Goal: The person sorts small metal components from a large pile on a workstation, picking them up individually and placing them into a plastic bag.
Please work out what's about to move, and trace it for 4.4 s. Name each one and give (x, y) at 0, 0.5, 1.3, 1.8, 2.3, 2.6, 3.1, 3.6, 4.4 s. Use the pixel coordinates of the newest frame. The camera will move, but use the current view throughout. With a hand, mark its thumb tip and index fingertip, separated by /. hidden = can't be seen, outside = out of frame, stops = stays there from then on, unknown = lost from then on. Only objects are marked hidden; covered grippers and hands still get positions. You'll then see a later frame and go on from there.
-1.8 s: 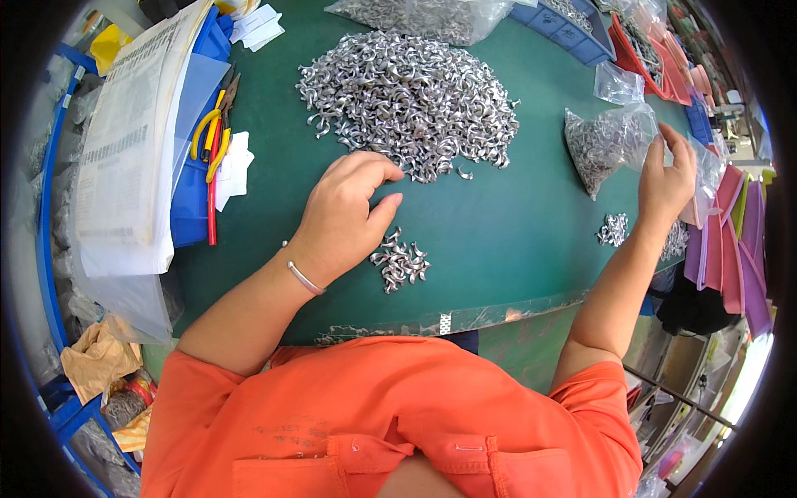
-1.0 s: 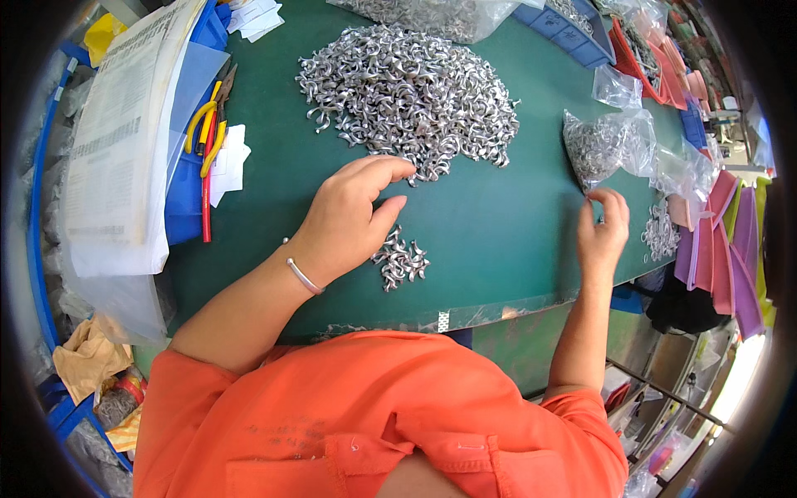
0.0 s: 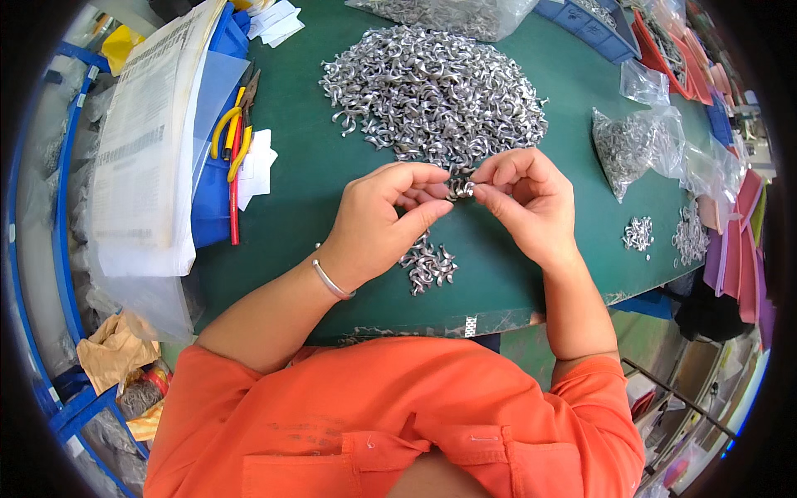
small curved silver metal piece: (466, 189) (457, 194) (456, 198) (448, 198) (454, 195) (451, 212) hidden hidden hidden
left hand: (439, 207)/(444, 176) (447, 198)/(444, 169) (439, 207)/(434, 158) (439, 202)/(438, 184) (438, 206)/(437, 172) (429, 214)/(434, 206) (425, 210)/(427, 194) (429, 197)/(433, 188) (435, 204)/(429, 160)
right hand: (478, 190)/(493, 186) (460, 201)/(481, 196) (457, 205)/(481, 195) (451, 210)/(472, 206) (456, 203)/(480, 204) (457, 211)/(472, 207) (457, 205)/(463, 200) (455, 205)/(460, 191) (456, 216)/(470, 217)

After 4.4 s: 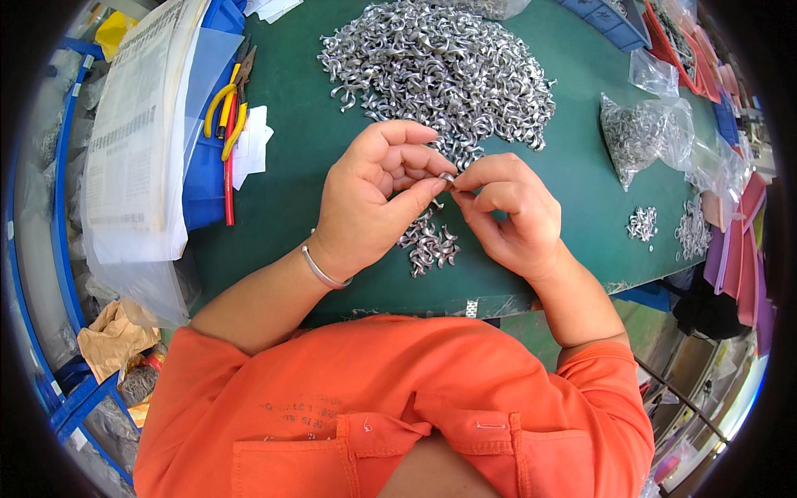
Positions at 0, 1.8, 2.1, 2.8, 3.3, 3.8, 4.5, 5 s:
small curved silver metal piece: hidden hidden hidden (463, 164) (455, 185) (447, 211) hidden hidden
left hand: (437, 184)/(432, 138) (441, 204)/(446, 182) (434, 202)/(443, 188) (435, 186)/(439, 175) (440, 192)/(442, 183) (418, 211)/(430, 211) (429, 198)/(437, 179) (433, 183)/(438, 162)
right hand: (459, 196)/(475, 198) (462, 193)/(472, 193) (470, 194)/(483, 186) (475, 179)/(485, 177) (461, 190)/(486, 185) (490, 171)/(510, 170) (468, 174)/(479, 166) (475, 168)/(486, 168)

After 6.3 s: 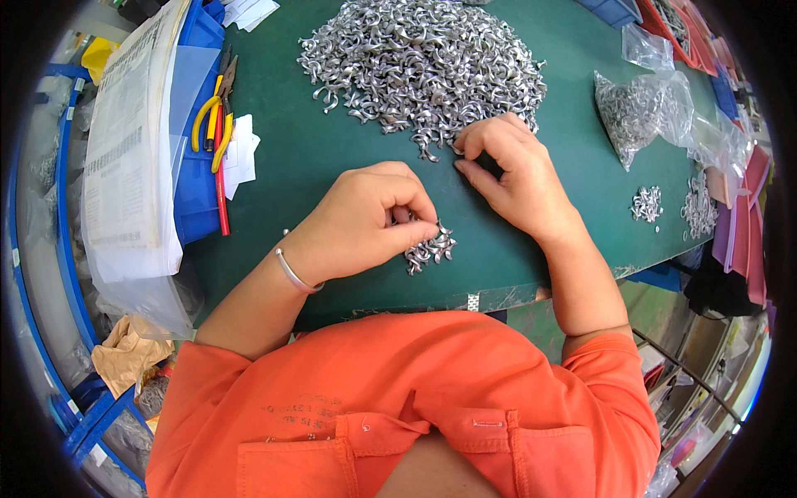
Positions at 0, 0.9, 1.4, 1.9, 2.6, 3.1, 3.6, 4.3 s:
small curved silver metal piece: (457, 151) (442, 181) hidden hidden hidden hidden hidden hidden
small curved silver metal piece: hidden (471, 147) (458, 165) (444, 179) (694, 101) hidden hidden hidden
left hand: (424, 231)/(424, 223) (428, 186)/(428, 181) (430, 206)/(425, 196) (431, 188)/(431, 176) (410, 177)/(414, 162) (395, 153)/(397, 140) (407, 161)/(408, 138) (410, 168)/(407, 140)
right hand: (472, 159)/(479, 152) (490, 146)/(494, 141) (460, 172)/(471, 158) (449, 188)/(461, 167) (678, 104)/(687, 109) (444, 156)/(445, 148) (442, 159)/(442, 149) (440, 173)/(457, 161)

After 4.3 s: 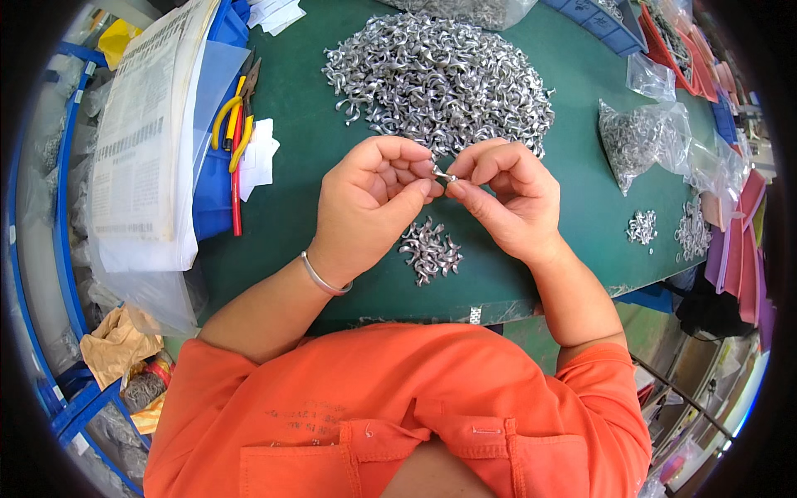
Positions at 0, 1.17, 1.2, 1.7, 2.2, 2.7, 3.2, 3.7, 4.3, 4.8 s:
small curved silver metal piece: (445, 177) (651, 173) (651, 173) hidden hidden hidden hidden hidden hidden hidden
small curved silver metal piece: hidden hidden hidden hidden (446, 179) (443, 190) (449, 202) (438, 192) (701, 140) hidden
left hand: (426, 184)/(426, 157) (418, 186)/(421, 158) (419, 185)/(422, 159) (418, 171)/(421, 152) (431, 178)/(437, 174) (433, 199)/(434, 176) (433, 206)/(433, 198) (421, 199)/(419, 191) (426, 201)/(427, 187) (427, 190)/(428, 179)
right hand: (454, 191)/(472, 181) (618, 140)/(630, 151) (650, 137)/(660, 147) (477, 176)/(473, 173) (465, 179)/(478, 161) (456, 195)/(475, 179) (462, 187)/(448, 179) (459, 195)/(458, 184) (680, 139)/(690, 138) (477, 165)/(485, 160)

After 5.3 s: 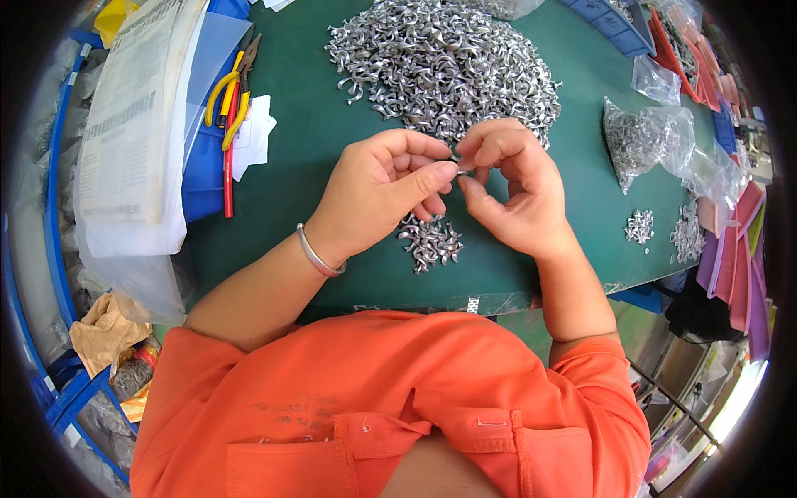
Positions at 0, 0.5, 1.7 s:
small curved silver metal piece: (462, 172) (451, 167) (679, 130)
left hand: (445, 170)/(448, 160) (433, 174)/(438, 162) (416, 157)/(420, 142)
right hand: (466, 178)/(476, 161) (457, 176)/(474, 150) (675, 135)/(681, 136)

